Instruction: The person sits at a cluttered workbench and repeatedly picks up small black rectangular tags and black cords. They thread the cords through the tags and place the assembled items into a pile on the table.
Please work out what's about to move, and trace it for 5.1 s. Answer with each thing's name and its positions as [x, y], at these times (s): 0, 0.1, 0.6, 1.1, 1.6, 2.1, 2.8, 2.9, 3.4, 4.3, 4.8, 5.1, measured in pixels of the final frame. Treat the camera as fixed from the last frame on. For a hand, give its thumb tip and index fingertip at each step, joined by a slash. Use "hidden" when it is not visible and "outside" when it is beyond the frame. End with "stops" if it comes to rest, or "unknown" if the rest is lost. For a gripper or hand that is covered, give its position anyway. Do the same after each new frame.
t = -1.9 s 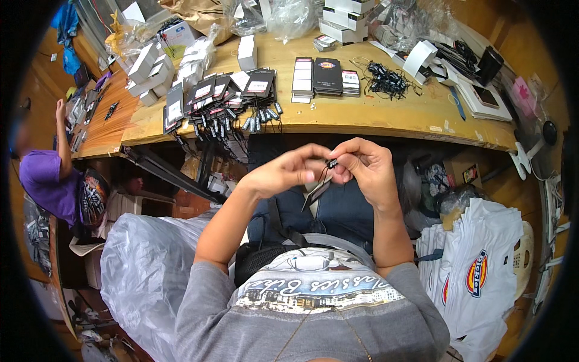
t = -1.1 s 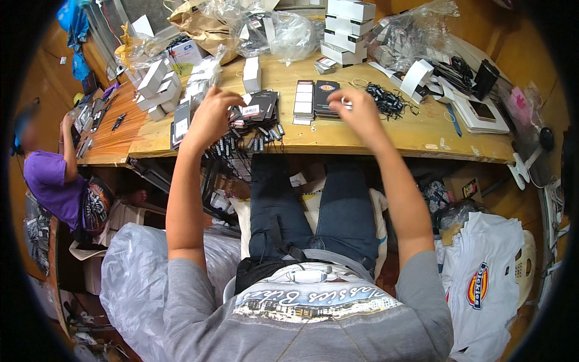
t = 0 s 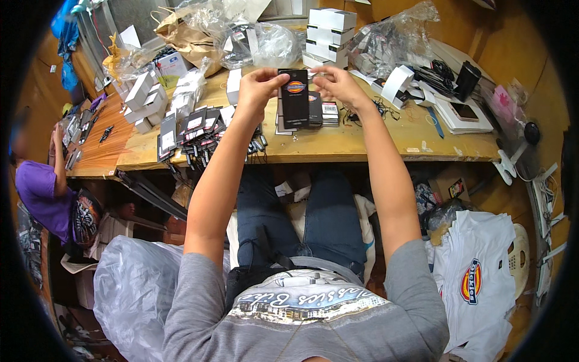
black rectangular logo tag: [294, 98] [290, 103] [298, 136] [303, 158] [300, 164] [306, 167] [345, 123] [338, 112] [326, 106] [294, 202] [307, 204] [307, 205]
long white label tag: hidden hidden hidden [284, 166] [282, 172] [288, 177] hidden hidden hidden hidden [296, 216] [298, 219]
small barcode tag: [329, 110] [329, 110] [312, 119] [305, 142] [303, 148] [311, 153] [359, 110] [347, 95] [336, 88] [300, 195] [304, 186] [303, 188]
black cord with plastic seal: hidden hidden hidden [370, 106] [375, 80] [382, 76] [370, 80] [369, 78] [353, 77] [341, 167] hidden hidden
left hand: [287, 77]/[281, 74] [284, 80]/[280, 79] [298, 108]/[294, 105] [301, 130]/[301, 125] [298, 136]/[300, 132] [306, 143]/[308, 139] [356, 96]/[357, 96] [341, 80]/[344, 78] [332, 74]/[336, 74] [299, 182]/[299, 181] [294, 175]/[297, 176] [302, 185]/[305, 177]
right hand: [312, 86]/[311, 75] [325, 100]/[327, 91] [315, 110]/[321, 104] [372, 106]/[374, 106] [380, 63]/[381, 62] [387, 66]/[384, 62] [381, 73]/[378, 71] [386, 74]/[383, 72] [355, 88]/[350, 63] [413, 139]/[409, 138] [322, 191]/[318, 185] [320, 187]/[312, 182]

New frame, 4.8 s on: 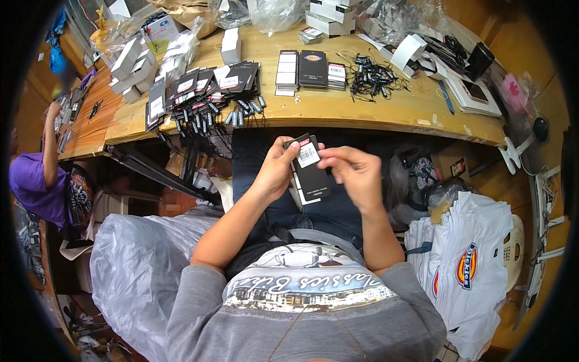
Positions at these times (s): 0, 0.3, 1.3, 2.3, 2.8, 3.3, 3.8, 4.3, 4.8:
black rectangular logo tag: [311, 174] [310, 175] [307, 160] [309, 151] [316, 157] [314, 158] [319, 158] [307, 170] [285, 163]
small barcode tag: [307, 153] [306, 155] [311, 159] [320, 156] [324, 154] [319, 157] [323, 156] [312, 157] [293, 152]
left hand: [296, 140]/[298, 142] [305, 152]/[308, 143] [310, 162]/[310, 151] [300, 155]/[298, 147] [299, 162]/[313, 150] [305, 157]/[305, 148] [307, 162]/[309, 157] [305, 156]/[302, 151] [271, 135]/[276, 133]
right hand: [328, 160]/[323, 153] [324, 155]/[317, 149] [320, 163]/[323, 164] [326, 157]/[330, 158] [326, 159]/[331, 159] [321, 161]/[327, 163] [323, 164]/[328, 164] [316, 164]/[318, 159] [332, 160]/[328, 153]

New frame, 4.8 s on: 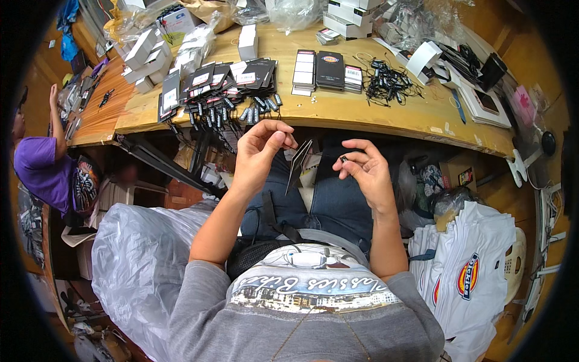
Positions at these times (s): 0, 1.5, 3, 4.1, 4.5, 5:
black rectangular logo tag: [299, 163] [312, 175] [354, 175] [363, 168] [298, 85] [249, 76]
long white label tag: hidden hidden [349, 154] [359, 170] hidden hidden
black cord with plastic seal: [343, 160] [338, 156] [364, 125] [378, 128] [350, 106] hidden
left hand: [287, 134]/[291, 132] [328, 157]/[328, 141] [352, 164]/[351, 141] [363, 144]/[371, 150] [287, 93]/[292, 79] [233, 84]/[248, 69]

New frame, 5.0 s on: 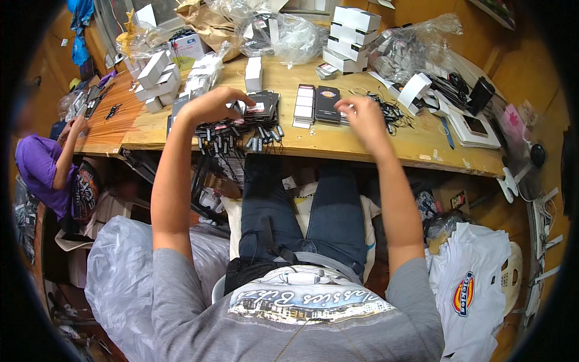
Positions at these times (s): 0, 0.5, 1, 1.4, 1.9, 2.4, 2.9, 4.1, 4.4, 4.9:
black rectangular logo tag: [327, 103] [327, 103] [332, 101] [331, 94] [334, 89] [329, 79] [326, 105] [335, 168] [329, 170] [351, 159]
long white label tag: [304, 102] [304, 102] [311, 83] [310, 77] [310, 89] [306, 103] [308, 100] hidden hidden hidden
small barcode tag: [351, 110] [351, 110] [351, 110] [351, 110] [351, 110] [351, 110] hidden [337, 159] [332, 161] [364, 147]
black cord with plastic seal: hidden hidden hidden hidden hidden hidden hidden [378, 97] [384, 87] [369, 107]
left hand: [242, 113]/[256, 100] [307, 109]/[306, 84] [308, 79]/[302, 63] [303, 56]/[300, 55] [300, 64]/[296, 66] [299, 78]/[295, 84] [314, 87]/[310, 89] [332, 148]/[330, 146] [328, 150]/[327, 148] [352, 136]/[356, 133]
right hand: [342, 108]/[341, 107] [330, 110]/[333, 87] [329, 101]/[337, 85] [324, 95]/[334, 79] [329, 86]/[338, 78] [334, 81]/[338, 72] [337, 98]/[338, 94] [378, 91]/[377, 89] [384, 70]/[384, 72] [378, 100]/[366, 100]

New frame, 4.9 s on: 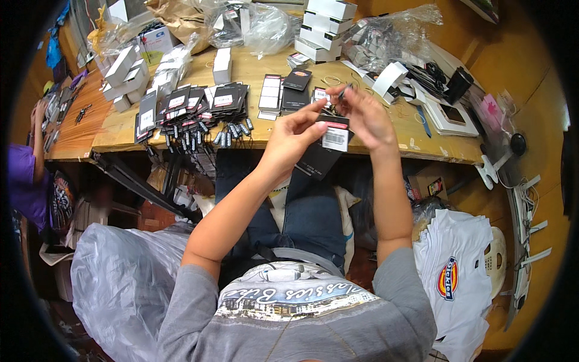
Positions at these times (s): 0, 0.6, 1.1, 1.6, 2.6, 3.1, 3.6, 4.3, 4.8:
black rectangular logo tag: [321, 152] [294, 201] [262, 203] [265, 211] [281, 192] [287, 181] [293, 179] [302, 183] [299, 183]
small barcode tag: [336, 137] [311, 194] [278, 194] [279, 200] [293, 181] [300, 181] [308, 181] [307, 179] [303, 181]
black cord with plastic seal: [340, 95] [330, 150] [321, 194] [330, 183] [315, 199] [307, 208] hidden hidden hidden
left hand: [323, 126]/[327, 123] [304, 184]/[305, 183] [272, 181]/[274, 180] [275, 190]/[276, 188] [290, 173]/[280, 166] [294, 184]/[293, 171] [288, 188]/[291, 169] [287, 192]/[299, 177] [288, 187]/[292, 178]
right hand: [350, 88]/[336, 88] [402, 119]/[388, 110] [331, 204]/[321, 203] [386, 181]/[385, 180] [319, 183]/[317, 176] [307, 184]/[309, 187] [313, 179]/[314, 181] [310, 182]/[313, 185] [307, 188]/[312, 188]

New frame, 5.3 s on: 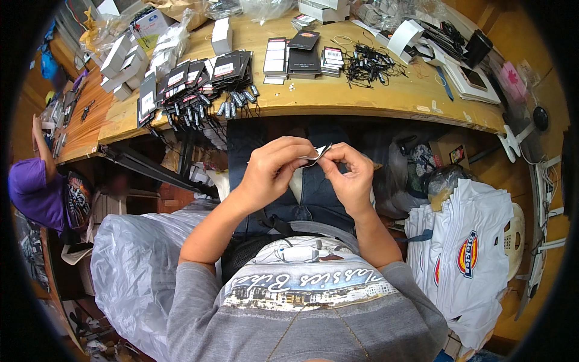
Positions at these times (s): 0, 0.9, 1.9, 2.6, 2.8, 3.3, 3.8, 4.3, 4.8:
black rectangular logo tag: [318, 154] [280, 172] [318, 162] [304, 180] [303, 185] [316, 171] [341, 157] [328, 156] [208, 60]
small barcode tag: [323, 151] [288, 161] [324, 162] [322, 165] [321, 166] [319, 168] [342, 145] [336, 145] [211, 56]
black cord with plastic seal: hidden hidden [344, 161] [333, 157] [330, 159] [336, 152] [349, 118] [348, 116] [235, 93]
left hand: [302, 159]/[311, 152] [280, 148]/[279, 149] [287, 141]/[294, 139] [322, 159]/[319, 142] [322, 160]/[321, 145] [328, 141]/[325, 128] [340, 138]/[340, 127] [336, 144]/[338, 136] [203, 52]/[215, 49]
right hand: [321, 159]/[326, 157] [331, 165]/[329, 158] [336, 163]/[338, 155] [341, 161]/[341, 152] [340, 161]/[340, 154] [338, 155]/[336, 149] [349, 121]/[351, 124] [348, 116]/[351, 118] [260, 126]/[254, 109]

